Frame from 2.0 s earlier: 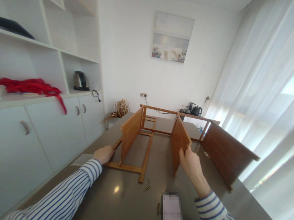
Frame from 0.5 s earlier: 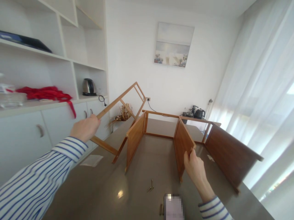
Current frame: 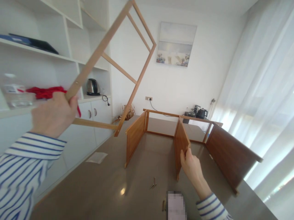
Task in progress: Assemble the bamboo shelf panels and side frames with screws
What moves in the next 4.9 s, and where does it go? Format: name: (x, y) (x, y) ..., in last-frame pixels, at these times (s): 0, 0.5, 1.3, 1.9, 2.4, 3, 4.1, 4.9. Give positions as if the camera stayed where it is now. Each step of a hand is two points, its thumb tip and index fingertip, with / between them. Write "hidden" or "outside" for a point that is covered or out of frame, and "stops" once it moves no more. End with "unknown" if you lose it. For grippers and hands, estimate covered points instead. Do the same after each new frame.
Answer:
ladder-shaped bamboo side frame: (119, 72) (143, 75) (214, 140) (217, 160) (195, 159) (188, 160) stops
bamboo shelf assembly with three panels: (181, 143) (181, 144) (181, 145) (181, 145) (181, 145) (181, 145) (183, 137) (183, 137)
left hand: (78, 102)/(60, 103) (87, 100)/(76, 103) (148, 138)/(143, 136) (131, 149)/(120, 138) (123, 139)/(125, 146) (126, 140)/(126, 148) (126, 138)/(127, 145) (131, 143)/(128, 146)
right hand: (183, 153)/(185, 156) (182, 155)/(185, 155) (251, 154)/(246, 154) (253, 183)/(253, 194) (209, 179)/(207, 181) (209, 185)/(206, 189) (182, 171)/(184, 175) (184, 169)/(185, 173)

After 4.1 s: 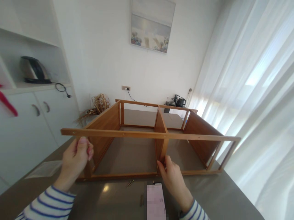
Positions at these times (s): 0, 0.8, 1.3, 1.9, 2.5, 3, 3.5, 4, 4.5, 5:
small metal screw: (131, 182) (131, 182) (131, 182) (131, 182) (131, 182) (131, 182) (143, 173) (155, 163) (165, 147) (165, 147)
left hand: (84, 140)/(87, 148) (95, 144)/(91, 149) (103, 146)/(91, 149) (99, 149)/(91, 154) (102, 151)/(91, 152) (126, 183)/(125, 179) (134, 184)/(135, 185) (153, 165)/(154, 162) (167, 149)/(165, 145) (165, 150)/(165, 147)

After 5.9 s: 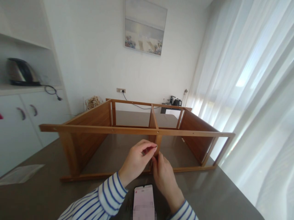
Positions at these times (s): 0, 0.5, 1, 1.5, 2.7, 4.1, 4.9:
right hand: (156, 159)/(154, 157) (156, 159)/(155, 151) (159, 147)/(158, 150) (160, 148)/(157, 151) (160, 150)/(157, 150) stops

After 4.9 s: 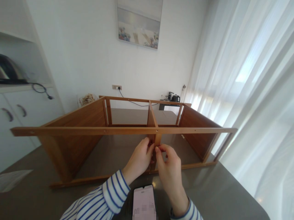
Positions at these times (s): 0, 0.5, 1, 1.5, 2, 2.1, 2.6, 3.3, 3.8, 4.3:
ladder-shaped bamboo side frame: (158, 143) (157, 142) (156, 149) stops
small metal screw: (157, 147) (156, 146) (158, 133) (158, 132) (158, 131) stops
right hand: (159, 151)/(157, 150) (159, 150)/(156, 148) (161, 142)/(158, 137) (161, 139)/(157, 135) (160, 137)/(156, 136) (160, 137)/(157, 136) (161, 137)/(158, 135) (159, 138)/(159, 133) (181, 160)/(179, 156) (188, 194)/(187, 199)

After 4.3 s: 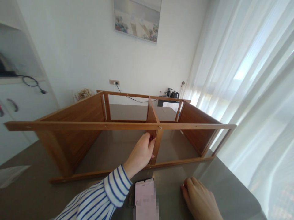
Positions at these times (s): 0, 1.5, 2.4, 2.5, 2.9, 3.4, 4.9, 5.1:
silver hex key: hidden (163, 133) (158, 131) (158, 131) (157, 130) (160, 132) (159, 134) (160, 135)
right hand: (187, 187)/(186, 191) (167, 138)/(162, 139) (162, 138)/(158, 135) (161, 138)/(158, 135) (162, 144)/(156, 131) (166, 141)/(163, 139) (164, 145)/(159, 136) (168, 144)/(163, 136)

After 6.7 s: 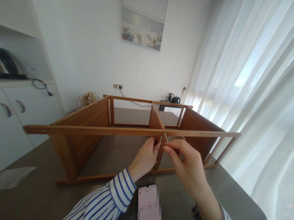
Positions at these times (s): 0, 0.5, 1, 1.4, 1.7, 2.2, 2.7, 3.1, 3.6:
right hand: (169, 149)/(165, 148) (174, 146)/(171, 140) (174, 151)/(169, 146) (172, 149)/(168, 143) (168, 154)/(164, 145) (168, 149)/(166, 148) (172, 151)/(168, 144) (177, 153)/(168, 144) (168, 149)/(164, 145)

